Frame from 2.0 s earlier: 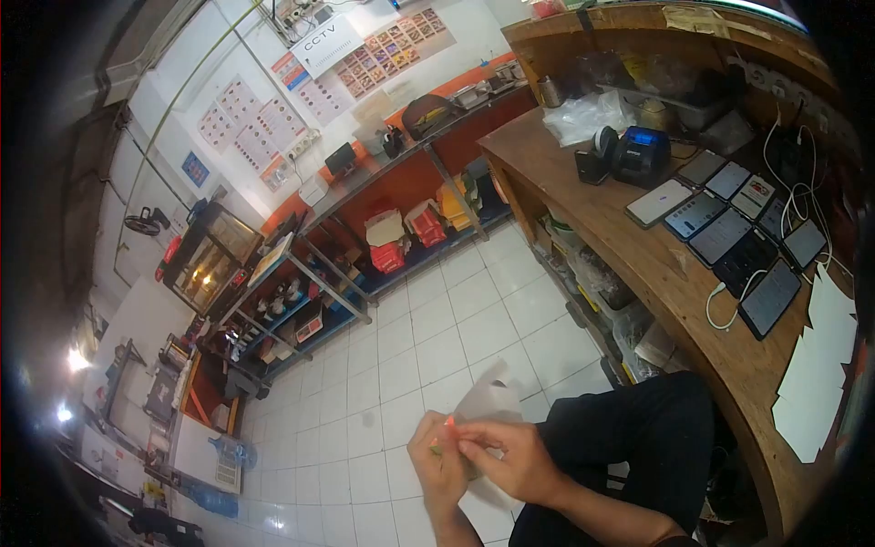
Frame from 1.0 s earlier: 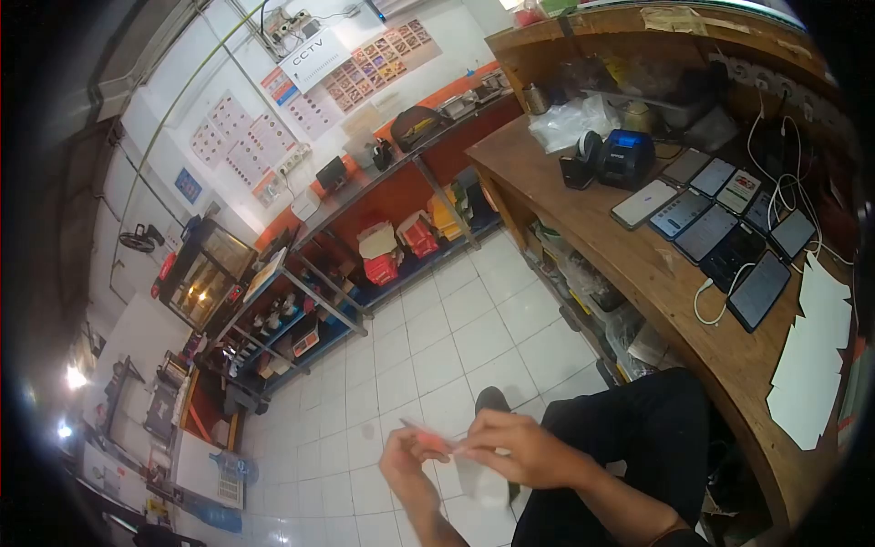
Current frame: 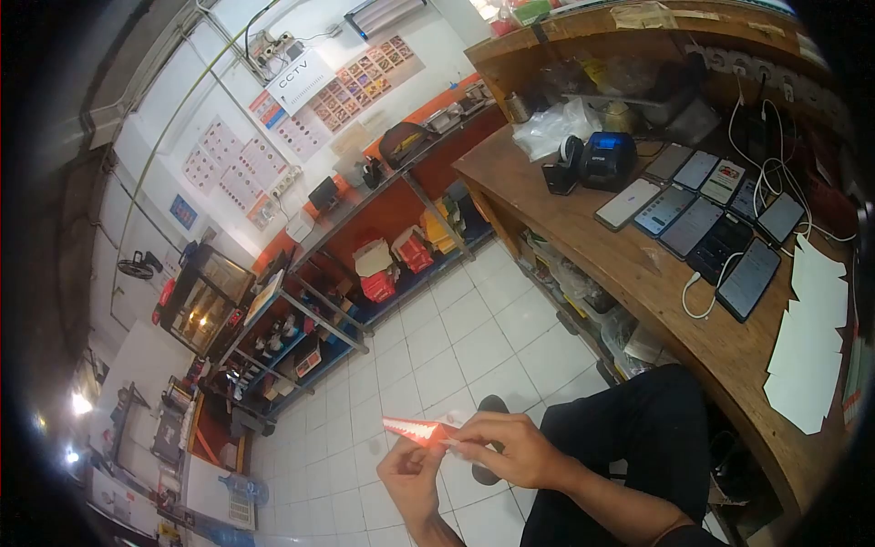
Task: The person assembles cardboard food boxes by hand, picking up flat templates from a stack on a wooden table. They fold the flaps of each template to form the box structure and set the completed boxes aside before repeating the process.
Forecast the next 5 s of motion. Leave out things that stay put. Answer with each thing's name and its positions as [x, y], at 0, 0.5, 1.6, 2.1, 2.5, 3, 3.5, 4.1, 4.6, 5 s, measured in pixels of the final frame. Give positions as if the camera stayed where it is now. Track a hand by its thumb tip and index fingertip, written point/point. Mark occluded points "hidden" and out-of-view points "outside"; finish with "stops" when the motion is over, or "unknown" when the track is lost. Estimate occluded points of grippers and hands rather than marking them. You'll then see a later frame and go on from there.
printed cardboard food box: [435, 438] [449, 430] [618, 493] [600, 517] [763, 233] hidden hidden hidden hidden hidden
left hand: [440, 444]/[427, 435] [460, 441]/[454, 431] [545, 448]/[568, 449] [560, 475]/[577, 473] [464, 449]/[505, 423] [567, 441]/[583, 436] [575, 436]/[587, 429] [608, 457]/[615, 442] [610, 462]/[617, 442] [618, 470]/[624, 445]
right hand: [464, 450]/[454, 439] [475, 441]/[470, 432] [664, 385]/[647, 378] [634, 451]/[647, 455] [838, 321]/[833, 287] unknown

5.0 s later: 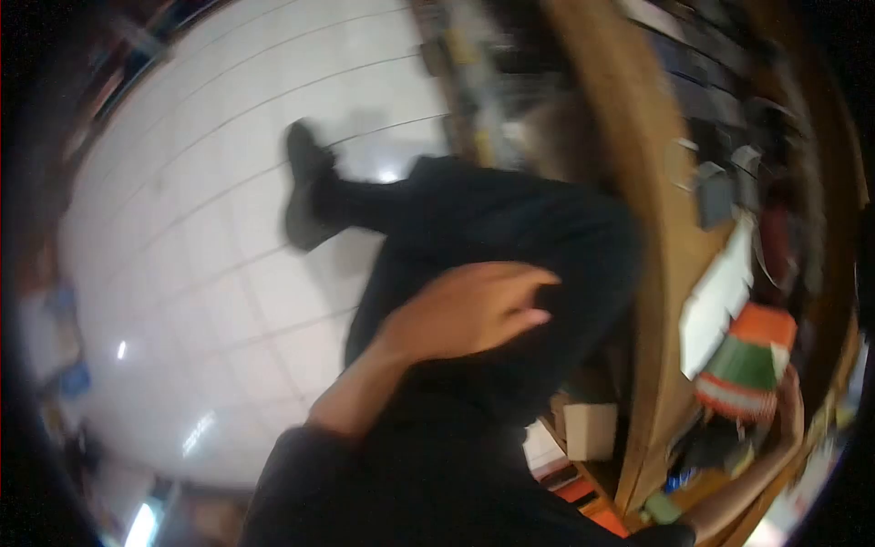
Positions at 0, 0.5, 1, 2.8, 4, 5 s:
printed cardboard food box: [718, 298] [718, 298] [718, 298] [763, 318] [528, 89] [446, 134]
left hand: [538, 319]/[547, 282] [517, 314]/[522, 271] [487, 312]/[494, 270] [586, 496]/[607, 475] [375, 153]/[352, 123] [290, 223]/[285, 171]
right hand: [791, 375]/[783, 356] [776, 357]/[786, 348] [786, 362]/[797, 352] [779, 401]/[804, 394] [398, 182]/[404, 79] [319, 228]/[304, 190]

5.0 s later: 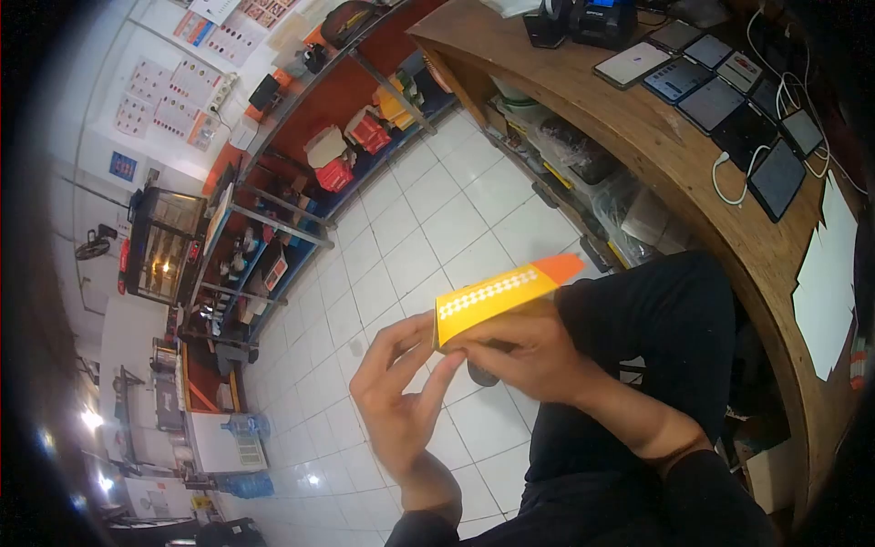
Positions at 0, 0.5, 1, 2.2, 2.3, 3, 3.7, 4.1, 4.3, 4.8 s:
printed cardboard food box: [503, 298] [437, 321] [419, 307] [425, 309] [418, 306] [423, 329] [462, 209] [386, 213] [543, 211] [560, 227]
left hand: [452, 350]/[444, 331] [354, 333]/[346, 354] [412, 331]/[400, 323] [440, 345]/[435, 342] [438, 345]/[431, 342] [349, 422]/[421, 381] [435, 311]/[438, 303] [414, 322]/[409, 315] [513, 324]/[512, 321] [478, 306]/[470, 301]
right hand: [462, 350]/[452, 337] [504, 293]/[498, 265] [475, 329]/[453, 308] [459, 348]/[459, 343] [460, 343]/[460, 337] [471, 306]/[424, 335] [474, 337]/[488, 281] [522, 257]/[538, 215] [497, 296]/[492, 277] [486, 301]/[485, 272]

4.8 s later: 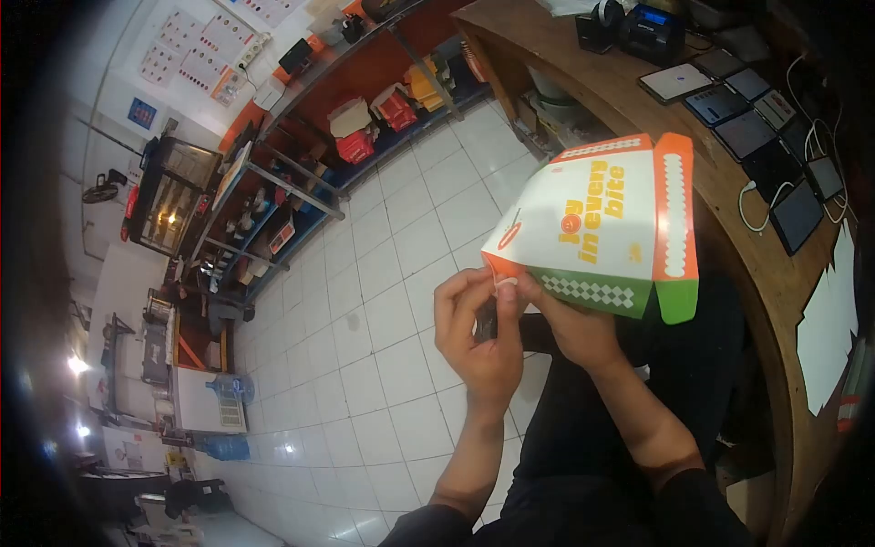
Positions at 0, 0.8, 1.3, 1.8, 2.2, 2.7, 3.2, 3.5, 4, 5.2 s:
printed cardboard food box: [588, 226] [573, 318] [469, 244] [397, 347] [397, 342] [407, 324] [461, 298] [482, 277] [525, 334] [463, 340]
left hand: [509, 288]/[501, 282] [512, 301]/[498, 285] [447, 301]/[397, 293] [465, 320]/[445, 309] [454, 314]/[432, 299] [454, 328]/[433, 307] [403, 304]/[378, 299] [447, 289]/[417, 280] [504, 304]/[509, 292] [435, 324]/[429, 312]
right hand: [520, 283]/[521, 255] [526, 330]/[530, 286] [559, 247]/[556, 203] [493, 319]/[487, 307] [489, 323]/[485, 314] [487, 325]/[493, 322] [521, 276]/[514, 258] [511, 276]/[524, 238] [529, 293]/[526, 266] [488, 317]/[485, 312]

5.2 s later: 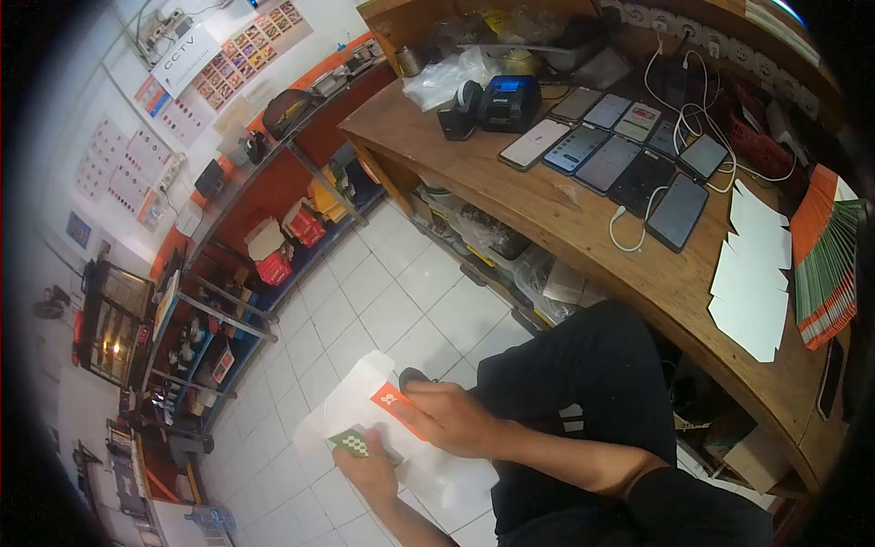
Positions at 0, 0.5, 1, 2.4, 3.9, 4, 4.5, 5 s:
printed cardboard food box: [390, 431] [397, 370] [419, 398] [391, 368] [419, 374] [421, 374] [426, 368] [413, 403]
left hand: [363, 423]/[359, 415] [399, 415]/[398, 412] [382, 410]/[380, 410] [382, 401]/[383, 389] [404, 401]/[392, 397] [406, 400]/[395, 396] [412, 404]/[405, 384] [389, 402]/[405, 397]
right hand: [397, 408]/[399, 405] [407, 384]/[399, 386] [403, 397]/[398, 385] [405, 399]/[397, 390] [413, 389]/[409, 378] [415, 391]/[409, 380] [408, 396]/[399, 382] [406, 408]/[396, 388]

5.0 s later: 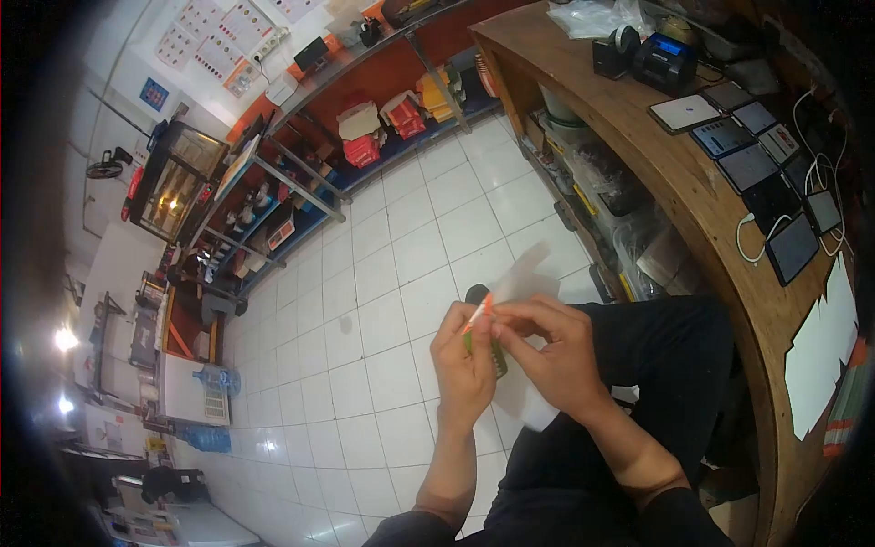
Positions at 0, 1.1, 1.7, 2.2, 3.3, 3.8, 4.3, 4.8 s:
printed cardboard food box: [509, 328] [461, 336] [449, 331] [457, 317] [618, 397] hidden hidden hidden
left hand: [486, 319]/[498, 319] [392, 324]/[431, 321] [461, 330]/[449, 318] [481, 336]/[477, 331] [554, 364]/[549, 331] [534, 351]/[563, 342] [555, 363]/[571, 352] [587, 360]/[598, 350]
right hand: [501, 331]/[498, 305] [500, 354]/[488, 346] [497, 339]/[489, 328] [498, 339]/[494, 327] [682, 396]/[658, 386] unknown

